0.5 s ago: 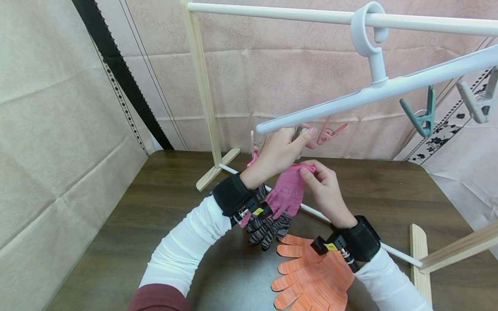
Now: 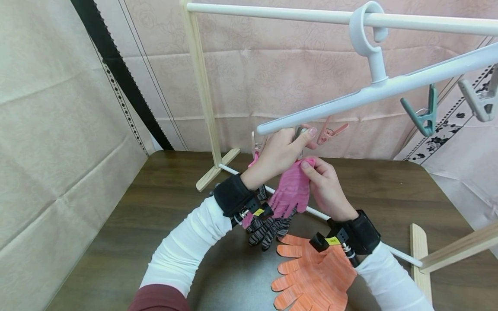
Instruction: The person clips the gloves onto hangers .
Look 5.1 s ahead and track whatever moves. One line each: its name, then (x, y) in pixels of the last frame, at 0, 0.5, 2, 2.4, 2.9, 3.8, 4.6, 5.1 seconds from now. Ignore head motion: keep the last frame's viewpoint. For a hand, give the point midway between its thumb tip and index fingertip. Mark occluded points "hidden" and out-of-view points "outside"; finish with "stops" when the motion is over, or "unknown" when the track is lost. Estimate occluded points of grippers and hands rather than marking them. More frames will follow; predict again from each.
pale blue hanger with clips: (380, 91) (380, 91) (381, 89) (381, 90) (380, 89) (380, 90) (379, 90) (362, 90)
left hand: (313, 138) (313, 136) (314, 136) (314, 136) (314, 134) (313, 135) (311, 143) (302, 147)
right hand: (299, 164) (300, 161) (299, 158) (301, 156) (298, 163) (298, 159) (300, 154) (297, 159)

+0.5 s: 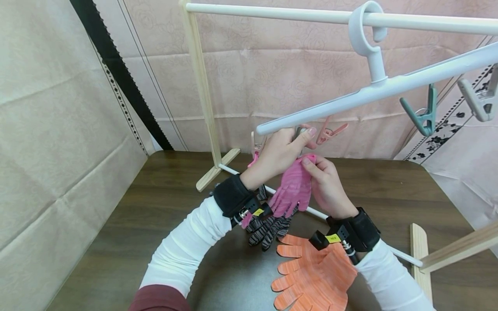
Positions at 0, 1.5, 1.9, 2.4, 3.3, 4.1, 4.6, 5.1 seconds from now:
pink knit glove: (293, 186) (294, 189) (296, 189) (297, 190) (295, 190) (293, 185) (291, 180) (292, 173)
pale blue hanger with clips: (379, 91) (380, 89) (380, 90) (379, 89) (379, 90) (378, 90) (360, 90) (360, 90)
left hand: (313, 136) (314, 136) (314, 136) (313, 134) (313, 135) (311, 143) (302, 147) (297, 156)

